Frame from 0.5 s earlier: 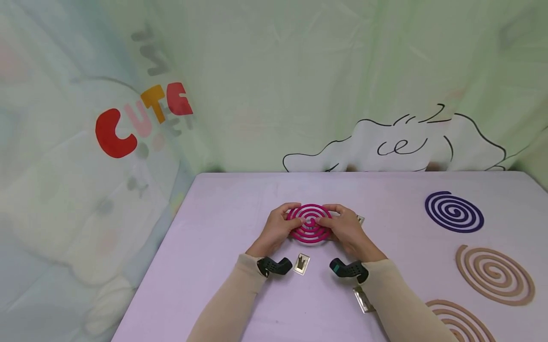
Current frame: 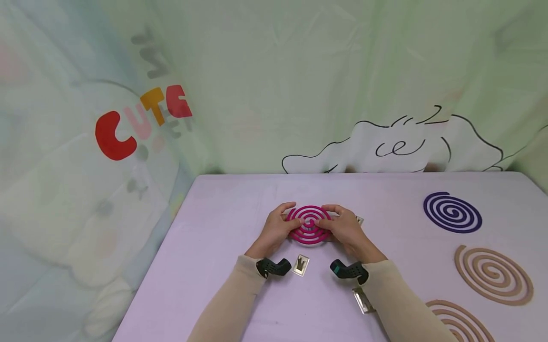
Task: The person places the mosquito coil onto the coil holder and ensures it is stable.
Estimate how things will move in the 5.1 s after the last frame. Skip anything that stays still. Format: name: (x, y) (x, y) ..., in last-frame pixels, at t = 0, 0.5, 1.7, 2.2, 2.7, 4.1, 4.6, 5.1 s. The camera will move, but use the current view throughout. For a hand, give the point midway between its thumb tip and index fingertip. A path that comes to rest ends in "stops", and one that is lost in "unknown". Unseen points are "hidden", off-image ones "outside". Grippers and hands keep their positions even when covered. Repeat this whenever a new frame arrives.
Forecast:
small metal coil holder: (360, 221) hidden (356, 222) (354, 225) (349, 232) (343, 240) stops
left hand: (313, 212) (308, 208) (303, 200) (327, 215) (341, 228) (354, 244) stops
right hand: (330, 213) (334, 211) (371, 215) (366, 223) (362, 228) (356, 230) stops

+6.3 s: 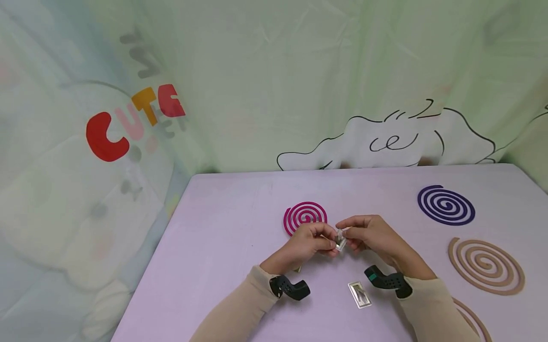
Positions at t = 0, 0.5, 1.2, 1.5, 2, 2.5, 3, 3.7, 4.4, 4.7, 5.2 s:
small metal coil holder: (340, 241) (339, 238) (340, 233) (340, 233) (341, 233) (341, 235) (341, 236) (343, 236) (350, 241) (353, 247) (354, 254)
left hand: (349, 243) (351, 241) (349, 233) (349, 233) (349, 233) (349, 234) (349, 235) (351, 237) (360, 245) (363, 249) (365, 254)
right hand: (351, 231) (352, 231) (352, 229) (353, 229) (353, 230) (353, 231) (355, 232) (356, 232) (364, 235) (370, 242) (409, 254)

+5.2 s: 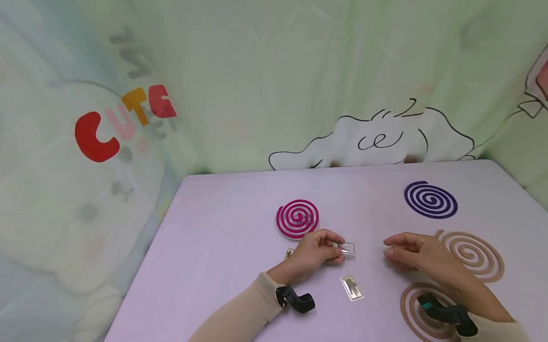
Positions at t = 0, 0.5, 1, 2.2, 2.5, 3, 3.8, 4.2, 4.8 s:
tan mosquito coil: (434, 314) (434, 314) (434, 314) (432, 315) (432, 314) (429, 307) (414, 286) (406, 268) (384, 257)
right hand: (397, 247) (442, 264) (446, 291) (451, 295) (444, 290) (439, 283) (424, 260) (420, 246) (397, 235)

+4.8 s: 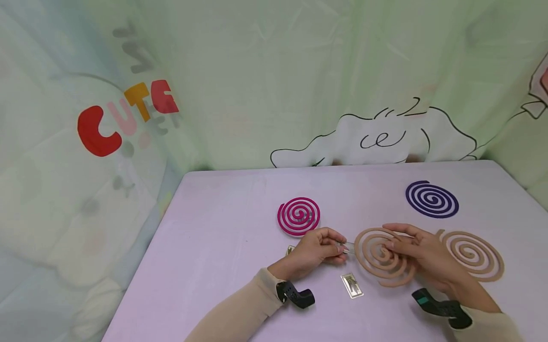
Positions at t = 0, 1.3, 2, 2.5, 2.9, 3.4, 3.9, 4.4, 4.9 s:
small metal coil holder: (348, 248) (345, 236) (345, 239) (344, 241) (344, 241) (344, 242) (347, 243) stops
tan mosquito coil: (385, 256) (379, 245) (380, 252) stops
left hand: (358, 247) (352, 235) (353, 238) (353, 239) stops
right hand: (398, 234) (386, 228) (385, 234) (391, 236) (397, 231) (375, 231) (361, 240) stops

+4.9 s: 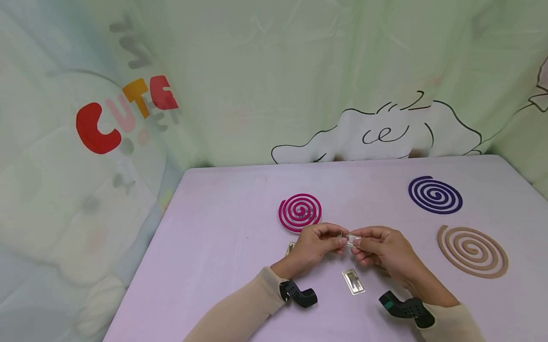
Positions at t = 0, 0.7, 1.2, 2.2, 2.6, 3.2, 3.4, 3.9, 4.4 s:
right hand: (364, 237) (364, 237) (392, 229) (425, 239) (420, 241) (418, 236) (418, 239) (420, 233) (413, 227)

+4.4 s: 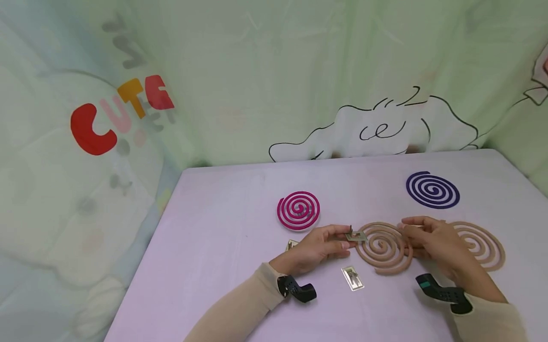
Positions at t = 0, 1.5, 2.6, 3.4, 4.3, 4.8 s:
tan mosquito coil: (384, 247) (386, 237) (365, 236) (356, 236) (347, 237) (346, 236)
right hand: (411, 223) (401, 219) (380, 219) (370, 218) (362, 219) (361, 218)

